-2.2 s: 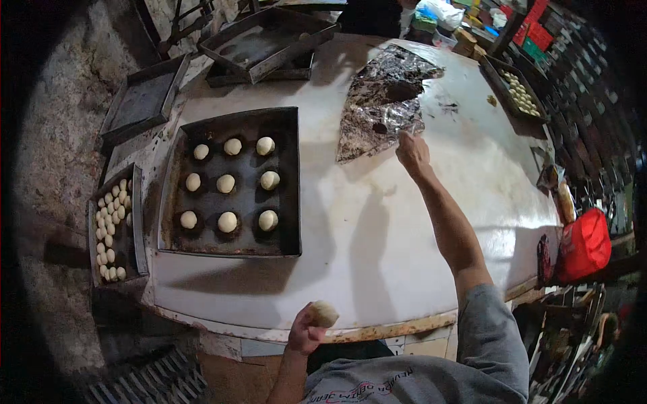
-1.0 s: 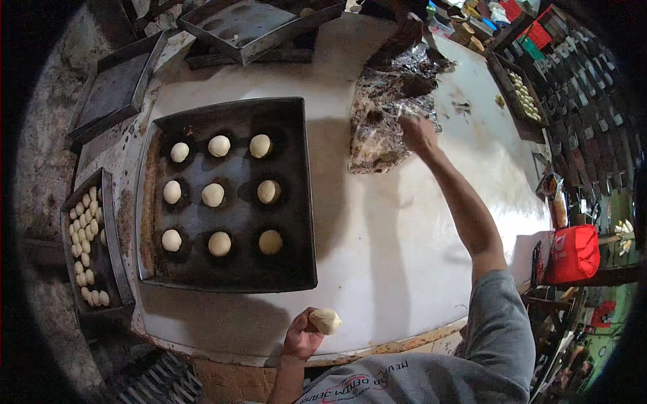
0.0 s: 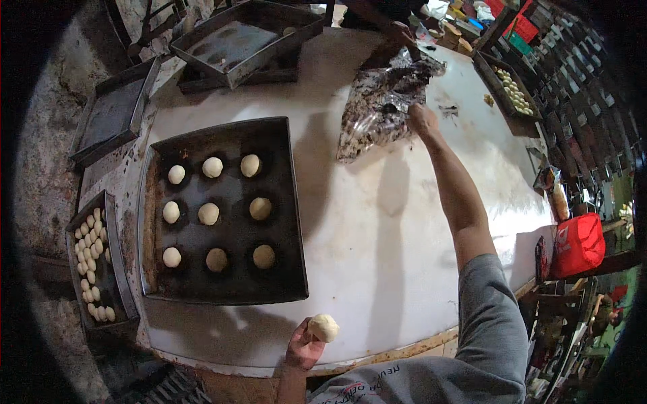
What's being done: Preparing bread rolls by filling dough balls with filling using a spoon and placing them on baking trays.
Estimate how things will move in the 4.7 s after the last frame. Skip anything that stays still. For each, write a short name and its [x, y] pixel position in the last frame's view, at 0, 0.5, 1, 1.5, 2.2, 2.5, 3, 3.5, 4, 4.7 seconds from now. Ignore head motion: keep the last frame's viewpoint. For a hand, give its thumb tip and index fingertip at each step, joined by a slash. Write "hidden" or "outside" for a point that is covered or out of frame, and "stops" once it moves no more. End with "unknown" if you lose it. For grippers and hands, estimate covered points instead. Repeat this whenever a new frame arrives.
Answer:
metal spoon: [402, 108] [388, 157] [385, 298] [316, 286] [330, 305] stops
pale dough ball: [323, 327] [340, 313] [365, 318] [302, 372] outside [237, 401] [254, 400] [290, 397] [366, 337] hidden
left hand: [306, 333]/[317, 318] [338, 313]/[339, 299] [338, 303]/[357, 296] [297, 369]/[294, 352] [250, 402]/[254, 387] [240, 399]/[237, 380] [249, 400]/[251, 386] [285, 387]/[292, 376] [352, 366]/[346, 346] [280, 384]/[272, 369]
right hand: [412, 116]/[411, 116] [404, 160]/[402, 162] [412, 291]/[400, 294] [338, 297]/[336, 293] [257, 403]/[263, 391] [251, 398]/[256, 392] [268, 393]/[273, 384] [297, 394]/[297, 392] [377, 325]/[373, 317] [393, 278]/[396, 270]

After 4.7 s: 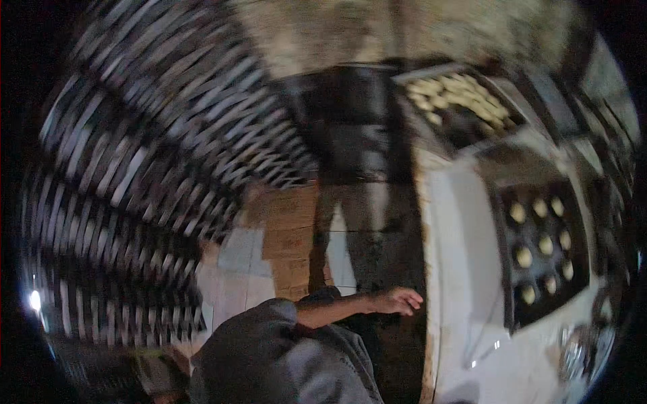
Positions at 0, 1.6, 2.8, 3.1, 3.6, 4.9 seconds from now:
square metal baking tray with dark round marks: hidden [60, 286] [81, 277] [103, 268] [470, 266] [544, 242]
left hand: [410, 308]/[420, 299] [59, 285]/[54, 288] unknown
right hand: [469, 388]/[473, 389] [185, 216]/[187, 217] [136, 280]/[143, 275] [199, 319]/[200, 285] [442, 370]/[476, 373] [528, 339]/[533, 353]

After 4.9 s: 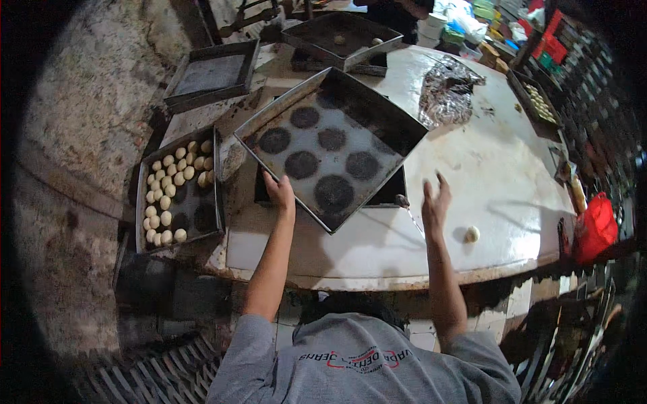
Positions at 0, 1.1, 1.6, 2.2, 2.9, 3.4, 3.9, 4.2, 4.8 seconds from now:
metal spoon: [412, 217] [511, 250] [524, 260] [515, 255] [497, 280] [485, 251] [489, 226] [452, 247] [448, 276]
pale dough ball: [472, 234] [473, 234] [469, 234] [341, 174] [342, 189] stops
left hand: [283, 175]/[267, 171] [474, 239]/[471, 222] [465, 243]/[463, 239] [342, 179]/[339, 166] [399, 193]/[392, 177] [436, 281]/[436, 278] [188, 207]/[187, 206] [211, 213]/[203, 204] [214, 174]/[213, 164]
right hand: [422, 185]/[437, 176] [512, 263]/[509, 258] [523, 271]/[520, 267] [513, 266]/[510, 263] [487, 294]/[487, 289] [484, 267]/[482, 262] [484, 246]/[483, 240] [442, 268]/[442, 261] [434, 303]/[436, 293]

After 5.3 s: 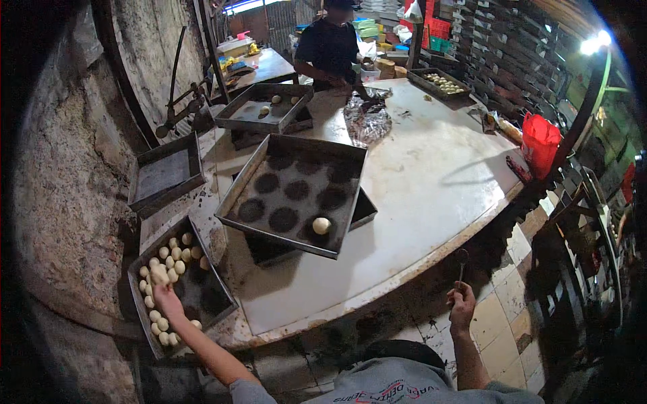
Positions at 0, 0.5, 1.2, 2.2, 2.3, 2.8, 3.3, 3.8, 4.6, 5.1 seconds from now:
metal spoon: [461, 271] [496, 308] [492, 235] [392, 124] [382, 111] [385, 115] [374, 133] [368, 132] [393, 147] [418, 207]
pale dough ball: [159, 275] [419, 295] [472, 266] [422, 185] [416, 198] [414, 216] [411, 225] [413, 222] [401, 198] [409, 211]
left hand: [160, 282]/[161, 273] [423, 295]/[416, 290] [475, 264]/[473, 259] [421, 190]/[419, 186] [420, 200]/[413, 198] [415, 218]/[409, 218] [410, 229]/[406, 229] [406, 224]/[410, 227] [400, 199]/[398, 198] [394, 206]/[404, 204]
right hand: [458, 291]/[457, 285] [496, 320]/[493, 318] [492, 249]/[490, 246] [402, 125]/[399, 126] [388, 114]/[387, 116] [389, 117]/[388, 118] [382, 125]/[381, 126] [380, 130]/[376, 130] [409, 148]/[405, 150] [431, 196]/[425, 196]

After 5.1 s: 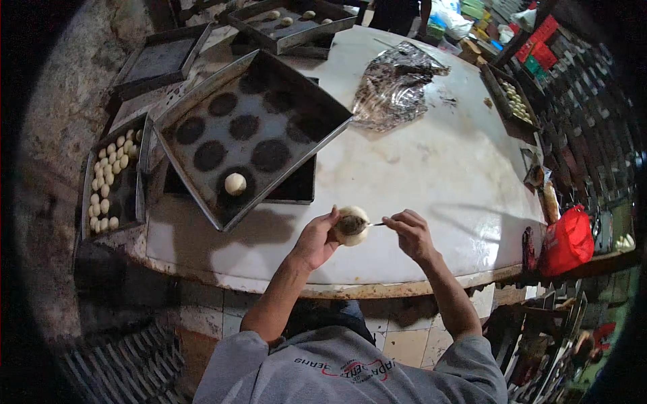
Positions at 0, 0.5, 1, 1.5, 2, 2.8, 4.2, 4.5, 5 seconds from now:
metal spoon: [372, 224] [385, 140] [387, 152] stops
pale dough ball: [351, 225] [323, 233] [342, 242] [384, 283] [397, 306] [298, 298] [382, 226] [369, 233] [270, 157]
left hand: [334, 208]/[352, 212] [310, 242]/[322, 226] [338, 247]/[346, 234] [379, 293]/[388, 275] [393, 304]/[398, 293] [297, 294]/[307, 292] [194, 275]/[196, 266] [127, 194]/[126, 190] [138, 175]/[139, 167]
right hand: [397, 223]/[387, 219] [390, 150]/[393, 146] [352, 257]/[354, 244] [388, 289]/[399, 280] [399, 323]/[409, 313] [293, 311]/[300, 305] [367, 227]/[370, 221] [358, 237]/[364, 227] [266, 164]/[278, 144]

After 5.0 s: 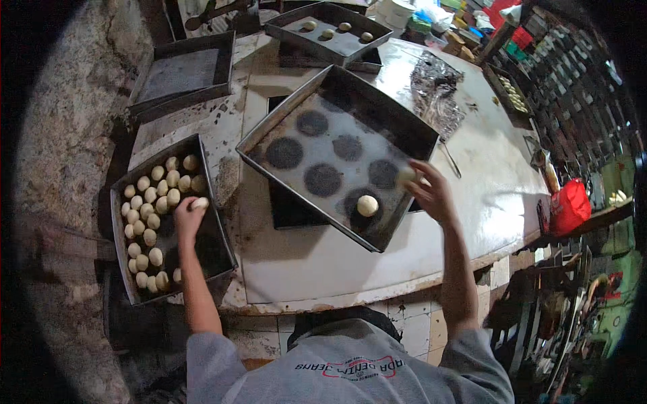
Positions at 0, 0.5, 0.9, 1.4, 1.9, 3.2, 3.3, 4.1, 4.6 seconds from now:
metal spoon: [451, 160] [451, 160] [451, 160] [451, 160] [448, 150] [468, 111] [468, 113] [464, 102] [458, 116]
pale dough ball: [407, 177] [384, 173] stops
pale dough ball: [199, 204] [294, 300] [456, 250] [455, 244] [460, 230] [459, 234] stops
left hand: [200, 207]/[196, 198] [279, 306]/[289, 289] [453, 256]/[455, 247] [446, 241]/[450, 239] [457, 226]/[456, 229] [458, 233]/[457, 236] stops
right hand: [410, 184]/[412, 165] [373, 170]/[381, 149] [474, 232]/[454, 226] [451, 173]/[457, 166] [455, 161]/[454, 159] [475, 119]/[473, 118] [474, 120]/[472, 118] [470, 111]/[468, 109] [465, 123]/[464, 124]

